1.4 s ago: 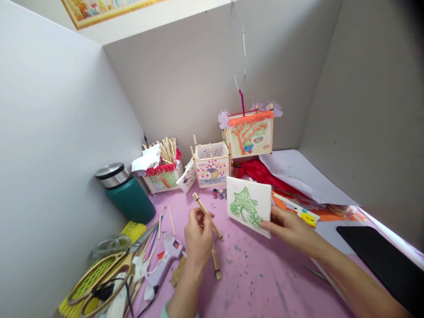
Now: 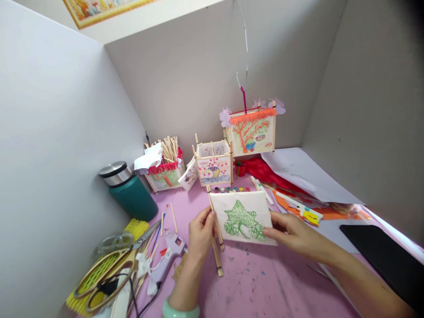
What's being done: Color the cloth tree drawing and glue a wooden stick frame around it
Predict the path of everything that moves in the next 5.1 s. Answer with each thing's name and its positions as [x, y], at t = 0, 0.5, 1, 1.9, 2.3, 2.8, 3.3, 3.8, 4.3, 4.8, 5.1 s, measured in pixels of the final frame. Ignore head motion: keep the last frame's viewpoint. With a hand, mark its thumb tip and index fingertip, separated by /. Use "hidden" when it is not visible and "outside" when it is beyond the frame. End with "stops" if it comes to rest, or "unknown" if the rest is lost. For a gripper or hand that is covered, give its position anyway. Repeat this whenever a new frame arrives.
white cloth panel with green tree drawing: [242, 217] [247, 221] [253, 227] [262, 234] [265, 238] [263, 204] [258, 199] [250, 206] [240, 214] [238, 216] [237, 217]
pair of wooden sticks with black bands: [216, 219] [219, 227] [226, 234] [236, 251] [240, 255] [241, 239] [249, 239] [242, 238] [238, 235] [242, 235] [242, 237]
left hand: [216, 211]/[219, 208] [219, 214]/[224, 215] [228, 219]/[232, 225] [243, 236]/[244, 247] [239, 244]/[239, 236] [238, 241]/[243, 241] [245, 245]/[246, 244] [221, 246]/[220, 244] [216, 238]/[216, 238] [218, 232]/[220, 239] [219, 233]/[221, 238]

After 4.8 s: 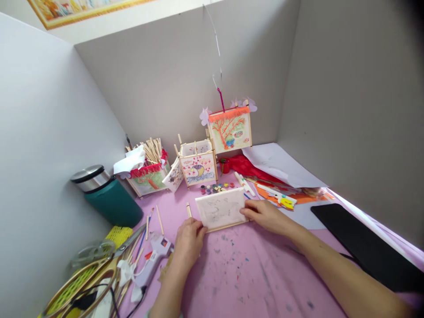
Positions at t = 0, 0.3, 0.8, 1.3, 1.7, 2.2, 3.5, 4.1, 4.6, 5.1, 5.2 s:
white cloth panel with green tree drawing: [222, 209] [221, 210] [222, 208] [222, 207] [222, 207] [224, 208] [221, 208] [232, 187] [230, 190] stops
lavender hot glue gun: [154, 255] [154, 255] [154, 255] [154, 255] [154, 255] [154, 255] hidden [190, 241] [190, 236] stops
right hand: [243, 210]/[247, 218] [247, 216]/[245, 220] [247, 216]/[246, 220] [245, 217]/[246, 220] [245, 218]/[245, 220] [244, 219]/[245, 220] [245, 218]/[247, 221] [248, 209]/[254, 216] stops

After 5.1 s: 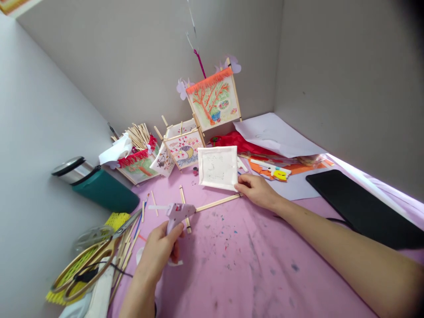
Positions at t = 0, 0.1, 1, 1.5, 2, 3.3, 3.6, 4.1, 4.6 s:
lavender hot glue gun: [178, 216] [178, 216] [178, 214] [182, 212] [187, 210] [202, 201] [209, 199] [216, 195] [221, 193]
left hand: [185, 222]/[183, 235] [184, 223]/[183, 235] [185, 221]/[181, 236] [188, 220]/[183, 235] [194, 218]/[189, 231] [208, 211]/[202, 223] [214, 208]/[208, 220] [222, 205]/[216, 216] [226, 202]/[221, 213]

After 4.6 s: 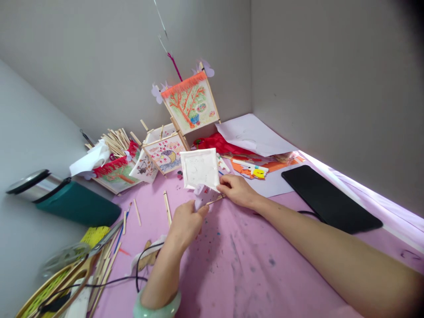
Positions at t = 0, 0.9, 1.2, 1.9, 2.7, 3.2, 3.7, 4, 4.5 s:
white cloth panel with green tree drawing: [199, 169] [200, 170] [200, 170] [200, 171] [200, 172] [200, 172] [200, 172] [198, 170] [190, 178]
lavender hot glue gun: [203, 196] [196, 200] [193, 203] [176, 213] [166, 219] [162, 221] [162, 226] [125, 217] [135, 218]
left hand: [207, 206]/[202, 217] [200, 211]/[195, 222] [196, 213]/[191, 224] [180, 221]/[175, 235] [169, 227]/[165, 242] [167, 229]/[159, 246] [162, 235]/[158, 250] [132, 224]/[127, 231] [141, 220]/[136, 217]

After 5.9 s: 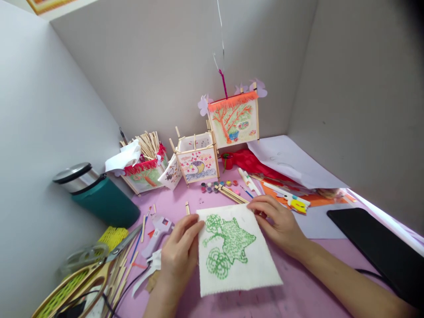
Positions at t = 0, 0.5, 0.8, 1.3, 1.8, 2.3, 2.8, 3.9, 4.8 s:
white cloth panel with green tree drawing: [235, 246] [236, 245] [239, 245] [220, 207] [222, 210] stops
left hand: [195, 232]/[204, 224] [196, 232]/[204, 226] [198, 233]/[207, 226] [200, 227]/[202, 226] [203, 228]/[203, 229] [205, 229]/[205, 230] [202, 230]/[203, 231] [203, 230]/[205, 225] [200, 237]/[204, 235]
right hand: [257, 213]/[248, 208] [257, 213]/[248, 209] [257, 210]/[249, 207] [251, 213]/[249, 215] [252, 219]/[253, 221] [253, 219]/[254, 223] [251, 220]/[250, 221] [249, 218]/[248, 222] [249, 220]/[246, 222]

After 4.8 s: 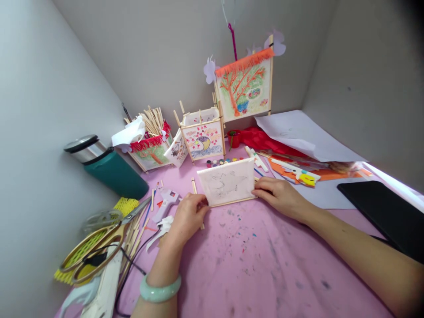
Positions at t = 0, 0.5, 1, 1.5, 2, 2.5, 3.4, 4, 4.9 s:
white cloth panel with green tree drawing: [227, 183] [226, 184] [225, 184] [226, 185] [226, 185] [228, 187] [241, 220] [240, 216] [238, 212]
left hand: [206, 206]/[210, 205] [210, 204]/[213, 205] [210, 204]/[213, 205] [210, 203]/[211, 206] [210, 204]/[213, 203] [213, 203]/[215, 198] [217, 206]/[219, 205] [217, 206]/[221, 204] [220, 208]/[222, 204]

